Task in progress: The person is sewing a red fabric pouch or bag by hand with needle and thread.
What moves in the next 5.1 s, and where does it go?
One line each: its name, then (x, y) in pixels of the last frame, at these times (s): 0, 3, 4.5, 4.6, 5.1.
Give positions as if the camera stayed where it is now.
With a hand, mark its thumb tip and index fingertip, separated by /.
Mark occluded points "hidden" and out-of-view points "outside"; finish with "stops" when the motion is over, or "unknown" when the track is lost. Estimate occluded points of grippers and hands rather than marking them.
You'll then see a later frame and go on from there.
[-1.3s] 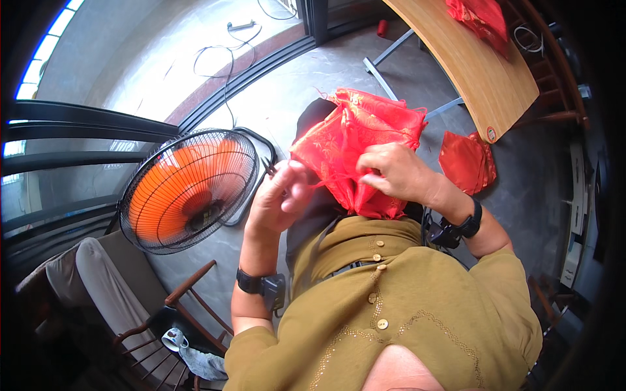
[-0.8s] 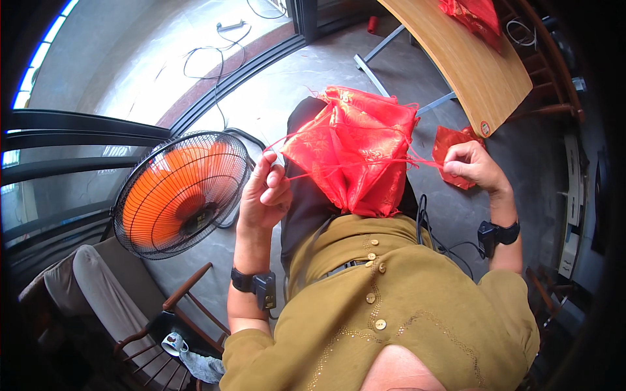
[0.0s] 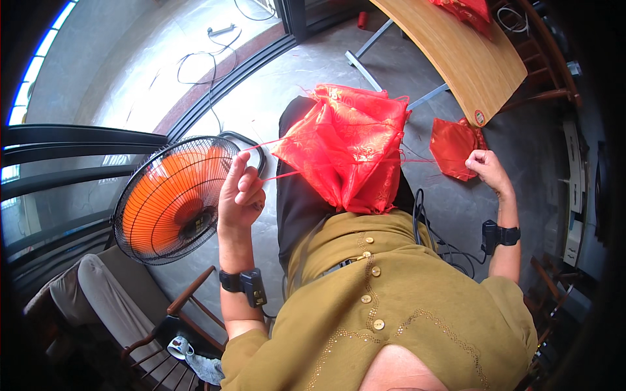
red satin pouch: (344, 156) (351, 155) (368, 160) (366, 165) (362, 148)
small thread snips: hidden (292, 153) (317, 141) (313, 144) (294, 157)
red drawstring thread: (342, 164) (499, 170) (437, 34) (386, 55) (343, 110)
left hand: (233, 159)/(245, 151) (315, 160)/(322, 167) (345, 138)/(353, 140) (330, 134)/(342, 137) (316, 145)/(331, 144)

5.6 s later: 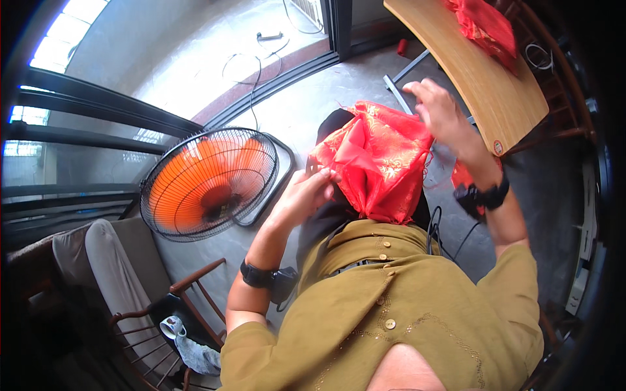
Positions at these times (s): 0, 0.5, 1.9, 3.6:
red satin pouch: (374, 164) (364, 151) (358, 146) (369, 159)
small thread snips: (310, 168) (308, 186) hidden (312, 183)
red drawstring thread: (349, 151) (329, 174) (331, 179) (478, 133)
left hand: (329, 171)/(335, 177) (326, 184)/(332, 194) (331, 189)/(334, 192) (333, 181)/(338, 189)
right hand: (417, 103)/(412, 92) (354, 177)/(352, 167) (350, 172)/(346, 170) (539, 83)/(538, 82)

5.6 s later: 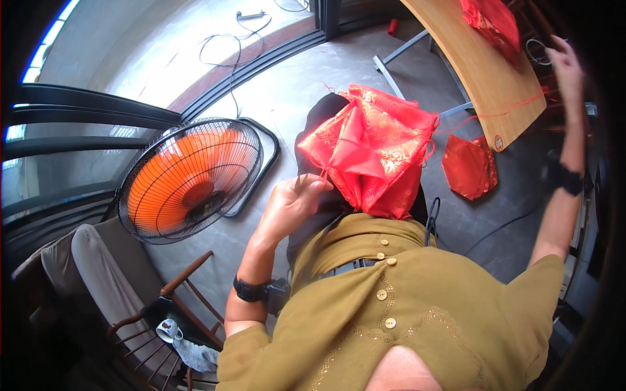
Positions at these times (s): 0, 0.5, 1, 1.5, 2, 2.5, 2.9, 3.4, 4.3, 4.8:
red satin pouch: (365, 154) (362, 164) (357, 164) (357, 164) (360, 150) (358, 164) (358, 168) (357, 161) stops
small thread snips: (299, 184) (295, 182) (292, 180) (279, 177) (283, 180) (283, 180) (284, 182) (284, 183) (287, 181) (275, 174)
red drawstring thread: (479, 116) (323, 176) (308, 159) (301, 159) (306, 163) (318, 157) (315, 162) (312, 165) (307, 159) (298, 150)
left hand: (315, 184)/(323, 189) (321, 188)/(327, 191) (312, 173)/(323, 178) (298, 166)/(309, 174) (303, 172)/(315, 182) (304, 170)/(315, 181) (304, 174)/(313, 183) (303, 175)/(312, 183) (304, 170)/(314, 176) (297, 162)/(300, 160)

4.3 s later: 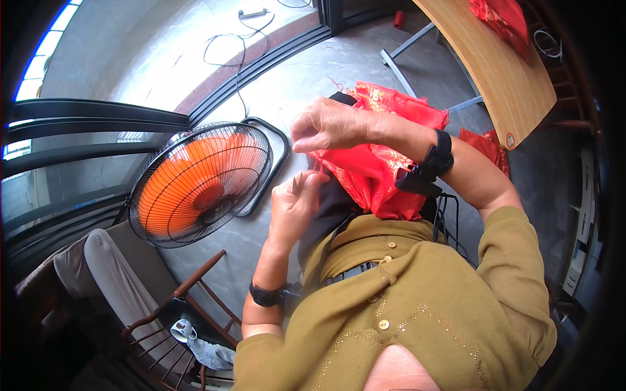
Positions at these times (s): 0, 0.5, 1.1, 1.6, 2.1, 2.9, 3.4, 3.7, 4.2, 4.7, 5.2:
red satin pouch: (372, 166) (370, 164) (371, 167) (369, 167) (371, 170) (371, 152) (370, 155) (374, 163) (370, 151) (372, 166) (370, 162)
small thread snips: (297, 185) (284, 178) hidden hidden (284, 176) (305, 164) (301, 168) (297, 170) (297, 174) (293, 176) (295, 179)
red drawstring thread: (317, 162) (308, 153) (311, 163) (319, 167) (320, 156) (354, 162) (355, 165) (343, 147) (336, 165) (333, 157) (326, 160)
left hand: (315, 174)/(325, 179) (307, 164)/(310, 163) (310, 177)/(313, 173) (313, 178)/(316, 174) (314, 162)/(321, 160) (334, 155)/(339, 158) (327, 160)/(333, 164) (324, 162)/(329, 167) (326, 165)/(331, 169) (322, 168)/(329, 174) (323, 172)/(331, 178)
right hand: (297, 146)/(302, 143) (298, 134)/(302, 129) (325, 145)/(319, 145) (320, 160)/(322, 161) (337, 141)/(338, 144) (380, 178)/(386, 177) (389, 173)/(385, 159) (369, 122)/(370, 117) (347, 167)/(347, 158) (354, 131)/(336, 117) (334, 153)/(334, 150)

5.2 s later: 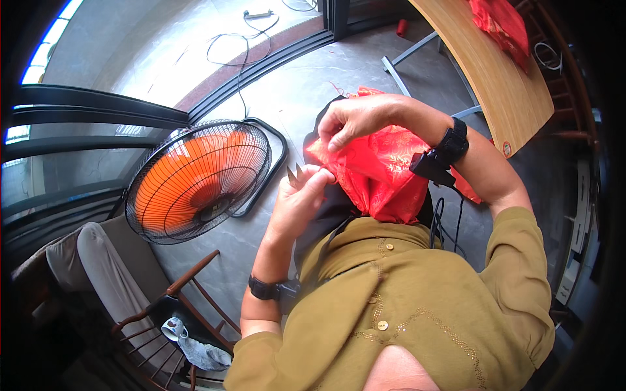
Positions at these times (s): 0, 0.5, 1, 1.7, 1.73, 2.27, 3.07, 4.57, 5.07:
red satin pouch: (370, 164) (372, 162) (371, 166) (371, 151) (371, 151) (372, 149) (370, 156) (373, 161) (367, 162)
red drawstring thread: (327, 161) (316, 136) (327, 163) (320, 176) (319, 177) (326, 179) (334, 194) (343, 69) (347, 52)
left hand: (324, 172)/(331, 178) (318, 171)/(323, 174) (320, 179)/(326, 189) (308, 176)/(319, 189) (309, 176)/(320, 189) (308, 178)/(318, 190) (301, 178)/(311, 185) (306, 176)/(315, 167) (324, 180)/(333, 175)
right hand: (335, 154)/(335, 151) (306, 102)/(307, 103) (306, 114)/(311, 111) (333, 181)/(328, 176) (333, 180)/(329, 176) (338, 177)/(334, 168) (373, 196)/(367, 189) (355, 7)/(357, 10) outside

